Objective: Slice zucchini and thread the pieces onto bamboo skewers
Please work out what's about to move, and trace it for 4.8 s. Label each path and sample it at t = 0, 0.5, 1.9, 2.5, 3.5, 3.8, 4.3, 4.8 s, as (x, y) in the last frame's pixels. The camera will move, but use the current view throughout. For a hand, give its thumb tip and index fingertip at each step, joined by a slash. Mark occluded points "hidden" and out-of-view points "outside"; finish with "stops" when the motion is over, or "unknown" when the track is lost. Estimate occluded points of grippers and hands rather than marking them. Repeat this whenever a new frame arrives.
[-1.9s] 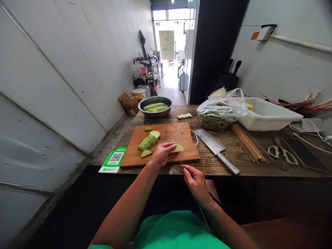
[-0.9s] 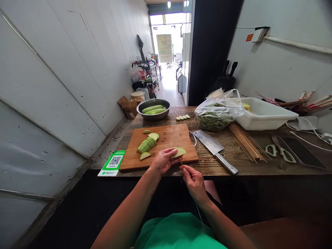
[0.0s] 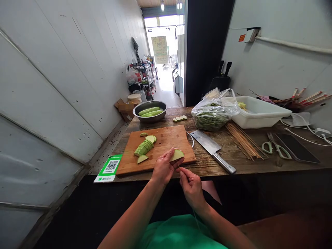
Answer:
bamboo skewer: (189, 194) (187, 191) (179, 166) (177, 175) (183, 173) (185, 170) stops
large half-moon zucchini slice: (177, 155) (178, 156) (176, 158) (174, 169) (181, 167) (183, 164) stops
narrow zucchini slice: (142, 158) (142, 158) (142, 158) (151, 155) (150, 158) stops
left hand: (174, 149)/(177, 151) (175, 151)/(178, 152) (172, 155)/(176, 154) (152, 156)/(149, 154) (155, 140)/(149, 133) (156, 141)/(152, 138) (154, 142)/(152, 138) (162, 135)/(156, 131)
right hand: (180, 172)/(175, 172) (180, 171)/(174, 174) (180, 171)/(176, 173) (180, 183)/(177, 187) (187, 181)/(182, 181) (189, 177)/(183, 177) stops

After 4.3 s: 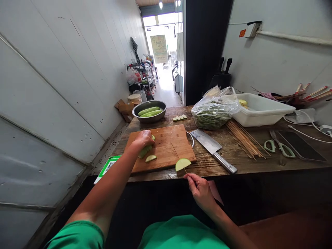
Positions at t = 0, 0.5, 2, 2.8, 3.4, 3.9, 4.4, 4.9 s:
bamboo skewer: (185, 171) (184, 169) (184, 176) (184, 175) (180, 177) (175, 181) (180, 182) (180, 183)
large half-moon zucchini slice: (183, 164) (182, 163) (182, 170) (182, 169) (178, 171) (174, 175) (180, 180) (180, 181)
half-moon zucchini slice: hidden (156, 132) (167, 143) (166, 148) stops
half-moon zucchini slice: hidden hidden hidden hidden (133, 159) (132, 156) (158, 152) (159, 152)
left hand: (153, 143)/(152, 139) (160, 135)/(155, 131) (167, 141)/(166, 140) (138, 156)/(132, 148) (137, 159)/(134, 154) (133, 159)/(133, 157) (157, 152)/(158, 147) (157, 152)/(160, 149)
right hand: (189, 177)/(183, 178) (188, 176)/(182, 177) (189, 185)/(184, 179) (188, 183)/(183, 178) (184, 186)/(180, 180) (182, 191)/(175, 185) (191, 198)/(183, 188) (190, 199)/(182, 189)

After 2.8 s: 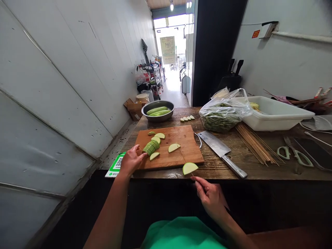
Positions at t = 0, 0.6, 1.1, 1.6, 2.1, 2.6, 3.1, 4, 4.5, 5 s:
bamboo skewer: (192, 174) (188, 176) (184, 179) (189, 181) (189, 182) (189, 183) (190, 184) (194, 157) (193, 153) (194, 156)
large half-moon zucchini slice: (190, 168) (187, 170) (182, 174) (189, 179) (188, 180) (189, 182) (190, 184) (189, 149) (189, 146) (189, 146)
half-moon zucchini slice: hidden (142, 155) (142, 152) (167, 150) (168, 150) (171, 153) (173, 156) (185, 125) (188, 124) (185, 125)
left hand: (147, 152)/(141, 144) (146, 155)/(144, 150) (143, 155)/(143, 153) (166, 150)/(167, 145) (166, 150)/(169, 147) (170, 151)/(172, 149) (173, 156)/(175, 153) (184, 123)/(184, 123) (186, 123)/(186, 124) (182, 124)/(184, 125)
right hand: (197, 183)/(191, 178) (193, 185)/(188, 179) (190, 190)/(183, 183) (199, 198)/(191, 187) (199, 199)/(190, 188) (199, 201)/(191, 190) (200, 203)/(191, 192) (185, 134)/(183, 137) (186, 130)/(183, 131) (185, 133)/(180, 132)

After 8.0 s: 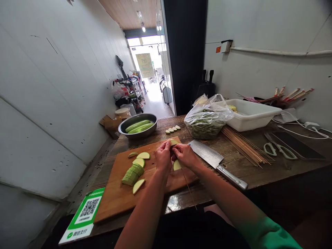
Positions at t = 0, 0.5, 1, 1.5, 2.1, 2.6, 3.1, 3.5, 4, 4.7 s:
bamboo skewer: (185, 178) (185, 180) (185, 177) (185, 177) (185, 175) (183, 168) (176, 159) (177, 157) (177, 153) (176, 157)
large half-moon zucchini slice: (177, 165) (177, 166) (177, 169) (177, 168) (177, 164) (174, 159) (166, 152) (168, 146) (170, 146) (169, 150)
half-moon zucchini slice: (173, 142) (174, 144) (171, 144) (172, 144) (174, 141) (165, 141) (152, 141) (165, 141) (166, 141) (165, 146)
left hand: (172, 141)/(173, 142) (172, 142)/(171, 143) (168, 142)/(170, 143) (171, 143)/(170, 144) (170, 139)/(173, 140) (163, 140)/(162, 141) (151, 142)/(150, 142) (162, 141)/(164, 138) (127, 182)/(118, 171) (131, 188)/(124, 178)
right hand: (173, 149)/(171, 155) (173, 152)/(171, 157) (172, 154)/(169, 158) (172, 151)/(171, 158) (173, 147)/(171, 154) (173, 145)/(173, 145) (170, 157)/(168, 162) (172, 151)/(170, 156) (172, 152)/(171, 157) (172, 155)/(172, 161)

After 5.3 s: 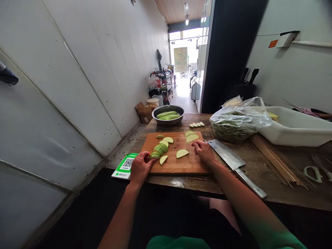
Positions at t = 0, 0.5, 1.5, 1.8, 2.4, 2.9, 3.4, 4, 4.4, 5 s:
bamboo skewer: (197, 145) (194, 163) (204, 179) (204, 179) (206, 181) (206, 181) (207, 182) (207, 183) (207, 179) (202, 179)
large half-moon zucchini slice: (192, 138) (190, 156) (203, 177) (203, 177) (205, 179) (206, 179) (206, 179) (206, 179) (205, 173) (200, 174)
half-moon zucchini slice: (189, 133) (184, 148) (198, 168) (198, 168) (199, 169) (199, 169) (200, 169) (200, 169) (199, 164) (195, 165)
half-moon zucchini slice: (155, 156) (160, 149) (184, 146) (185, 147) (185, 147) (186, 147) (188, 149) (191, 152) (195, 155) (191, 155)
left hand: (155, 158)/(151, 158) (161, 150)/(159, 148) (182, 146)/(183, 145) (183, 146)/(184, 144) (183, 147)/(185, 145) (184, 147)/(186, 145) (186, 149)/(188, 147) (189, 152)/(191, 149) (193, 155)/(196, 154) (191, 151)/(194, 152)
right hand: (193, 143)/(192, 147) (193, 164)/(188, 166) (208, 187)/(199, 188) (208, 187)/(200, 187) (210, 190)/(201, 187) (210, 190)/(203, 190) (209, 189)/(203, 193) (209, 189)/(206, 197) (208, 183)/(206, 192) (205, 183)/(202, 193)

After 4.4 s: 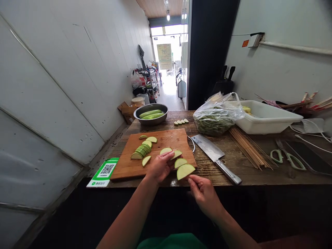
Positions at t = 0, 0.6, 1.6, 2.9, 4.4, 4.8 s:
bamboo skewer: (187, 176) (183, 177) (187, 167) (181, 183) stops
large half-moon zucchini slice: (185, 171) (181, 172) (186, 164) (181, 181) stops
half-moon zucchini slice: (180, 163) (176, 163) (183, 157) (174, 172) stops
half-moon zucchini slice: (176, 154) (172, 155) (180, 150) (169, 166) stops
half-moon zucchini slice: (136, 156) (136, 156) (136, 156) (160, 151) stops
left hand: (174, 154)/(177, 152) (171, 150)/(175, 150) (130, 160)/(127, 152) (157, 152)/(159, 149) (157, 153)/(159, 149) (160, 154)/(160, 150)
right hand: (188, 180)/(187, 189) (185, 180)/(183, 191) (188, 174)/(184, 175) (185, 191)/(178, 192) (184, 191)/(178, 194) (185, 191)/(180, 197)

